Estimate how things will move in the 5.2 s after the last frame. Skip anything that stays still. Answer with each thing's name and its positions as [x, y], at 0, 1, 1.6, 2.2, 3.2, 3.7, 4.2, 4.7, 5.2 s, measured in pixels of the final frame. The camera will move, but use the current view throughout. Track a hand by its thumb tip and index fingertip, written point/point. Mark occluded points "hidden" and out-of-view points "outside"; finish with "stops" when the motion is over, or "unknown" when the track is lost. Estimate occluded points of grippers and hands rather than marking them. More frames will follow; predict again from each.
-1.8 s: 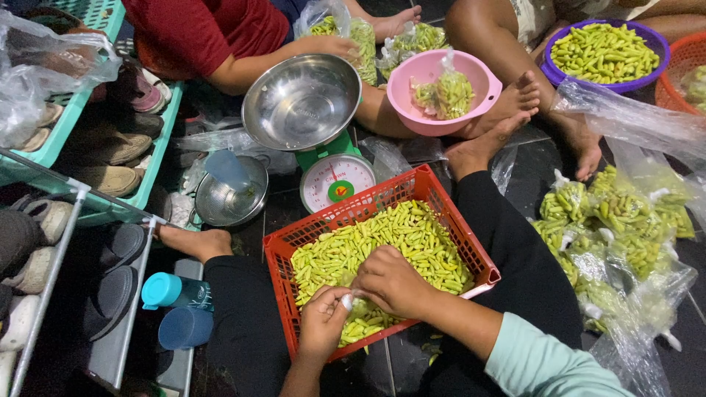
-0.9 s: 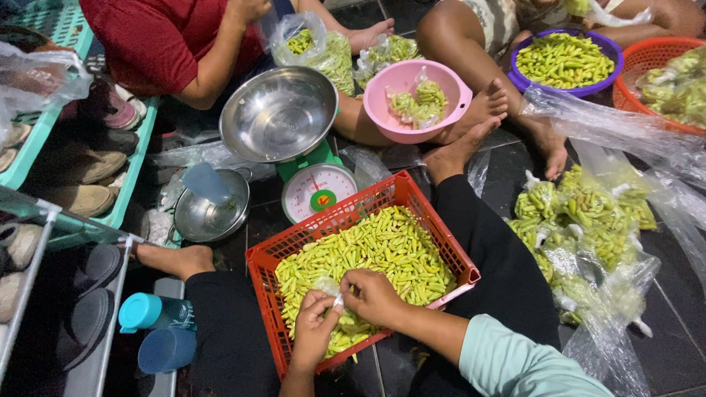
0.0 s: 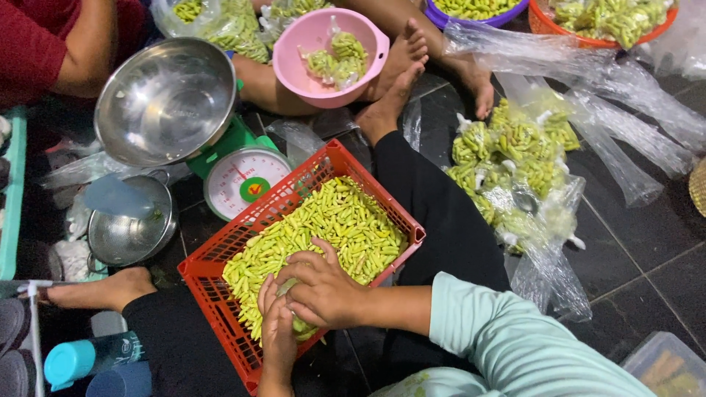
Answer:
small knotted plastic bag of green chilies: [298, 312] [515, 187] hidden hidden hidden hidden hidden hidden hidden
clear plastic bag for green chilies: hidden hidden [297, 269] [309, 251] [271, 281] [260, 285] [278, 289] [267, 303] [264, 302]
left hand: [286, 311]/[302, 294] [321, 290]/[309, 270] [284, 298]/[304, 269] [305, 322]/[283, 288] [306, 315]/[295, 298] [293, 311]/[287, 301] [300, 299]/[289, 296] [291, 307]/[281, 302] [269, 305]/[267, 300]
right hand: [290, 305]/[292, 297] [494, 205]/[526, 180] [295, 238]/[287, 221] [329, 190]/[332, 180] [295, 279]/[284, 282] [293, 281]/[284, 285] [294, 278]/[289, 278] [289, 291]/[286, 292] [284, 318]/[258, 329]

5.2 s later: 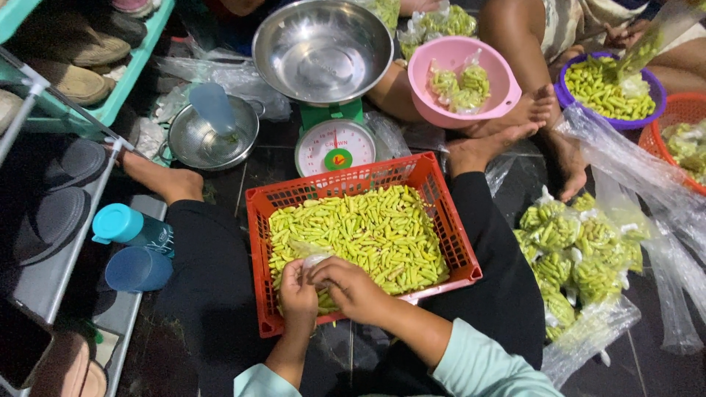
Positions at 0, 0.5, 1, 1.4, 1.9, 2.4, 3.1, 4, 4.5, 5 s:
clear plastic bag for green chilies: [313, 262] [306, 263] [317, 262] [314, 257] [317, 261] [330, 270] [300, 251] [318, 245] [315, 248] [311, 252]
left hand: [308, 267]/[306, 262] [315, 269]/[316, 268] [308, 265]/[308, 263] [310, 270]/[301, 259] [324, 276]/[321, 262] [341, 280]/[334, 241] [314, 252]/[281, 229] [321, 259]/[298, 226] [326, 259]/[306, 227] [328, 265]/[287, 220]
right hand: [335, 285]/[312, 282] [323, 273]/[316, 272] [341, 273]/[356, 232] [351, 238]/[344, 233] [336, 274]/[322, 263] [338, 274]/[335, 278] [335, 263]/[357, 245] [352, 294]/[341, 280] [316, 247]/[306, 234] [311, 243]/[301, 245]

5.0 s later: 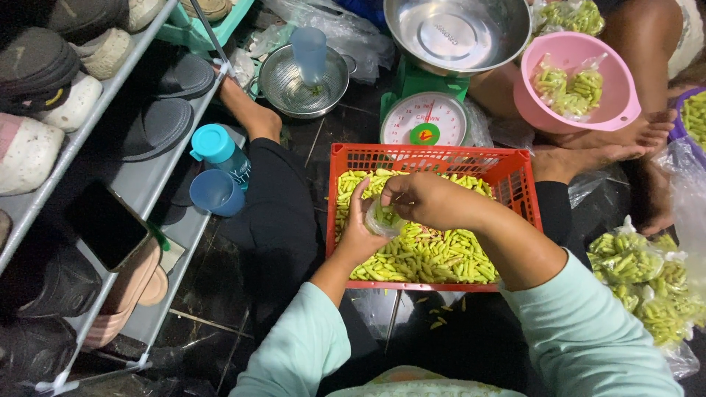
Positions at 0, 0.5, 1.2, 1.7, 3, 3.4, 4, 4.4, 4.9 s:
clear plastic bag for green chilies: [384, 217] [386, 220] [364, 208] [373, 212] [382, 220] [380, 216] [392, 225] [394, 226] [386, 222]
left hand: [397, 233]/[368, 180] [398, 234]/[366, 181] [382, 217]/[337, 177] [389, 223]/[351, 178] [396, 232]/[359, 180] [393, 226]/[351, 179] [401, 243]/[370, 183] [399, 244]/[375, 184] [397, 238]/[358, 180]
right hand: [399, 207]/[386, 207] [403, 193]/[398, 191] [370, 268]/[385, 220] [380, 271]/[384, 236] [389, 211]/[376, 209] [400, 245]/[404, 231] [401, 274]/[403, 262] [436, 224]/[426, 210] [392, 220]/[376, 211]

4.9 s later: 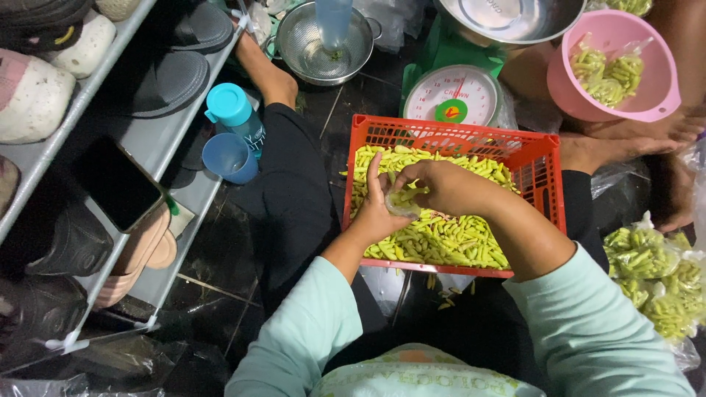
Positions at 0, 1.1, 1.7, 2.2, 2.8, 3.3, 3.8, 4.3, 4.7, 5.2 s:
clear plastic bag for green chilies: [403, 201] [408, 205] [406, 201] [489, 92] [510, 15] stops
left hand: [414, 218]/[378, 155] [418, 228]/[405, 167] [395, 196]/[382, 163] [377, 182]/[369, 164] [374, 182]/[365, 163] [371, 185]/[365, 167] [372, 184]/[369, 169] stops
right hand: [412, 199]/[395, 188] [413, 198]/[415, 183] [419, 193]/[418, 177] outside [538, 82]/[552, 70] [440, 209]/[439, 206] [435, 221]/[440, 220] stops

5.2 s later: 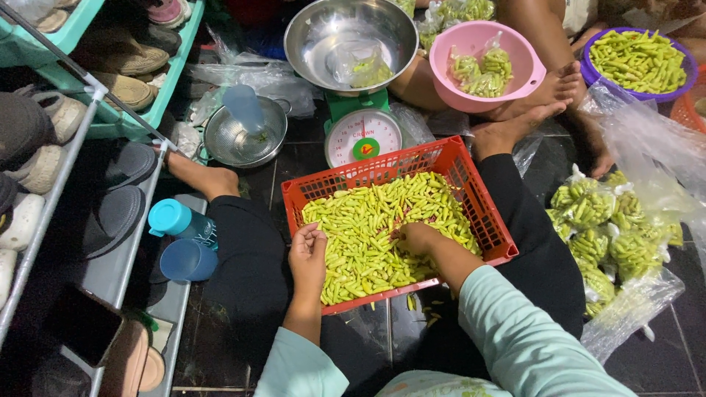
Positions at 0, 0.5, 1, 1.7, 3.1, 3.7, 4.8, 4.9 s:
clear plastic bag for green chilies: [366, 68] [366, 68] [366, 68] [366, 68] [366, 68] [366, 68] [338, 242] [344, 246]
left hand: [322, 237]/[315, 224] [322, 236]/[316, 225] [322, 236]/[315, 224] [322, 236]/[315, 224] [323, 235]/[316, 224] [323, 234]/[317, 224] [365, 238]/[324, 210] [365, 241]/[347, 219]
right hand: [398, 243]/[402, 242] [398, 245]/[402, 242] [398, 247]/[402, 244] [397, 246]/[402, 243] [397, 246]/[403, 244] [391, 220]/[394, 219] [347, 246]/[337, 245] [348, 256]/[343, 248]

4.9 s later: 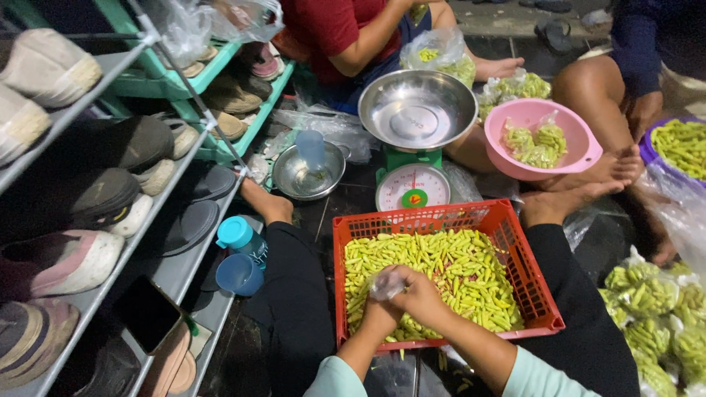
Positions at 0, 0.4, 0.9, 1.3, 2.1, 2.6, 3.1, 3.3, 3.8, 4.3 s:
clear plastic bag for green chilies: [385, 287] [421, 285] [404, 302] [404, 250] [401, 296] [403, 300] [402, 301] [400, 308] [421, 314] [629, 254]
left hand: [406, 286]/[391, 261] [402, 301]/[409, 297] [403, 306]/[401, 303] [386, 255]/[394, 248] [400, 290]/[401, 293] [410, 299]/[412, 300] [404, 291]/[398, 287] [398, 295]/[406, 280] [421, 300]/[425, 302] [418, 305]/[415, 292]
right hand: [389, 298]/[385, 288] [462, 249]/[474, 238] [438, 302]/[437, 298] [412, 303]/[402, 308] [400, 303]/[404, 297] [416, 290]/[414, 287] [410, 295]/[415, 298] [402, 303]/[410, 306] [426, 290]/[428, 293] [680, 265]/[677, 265]

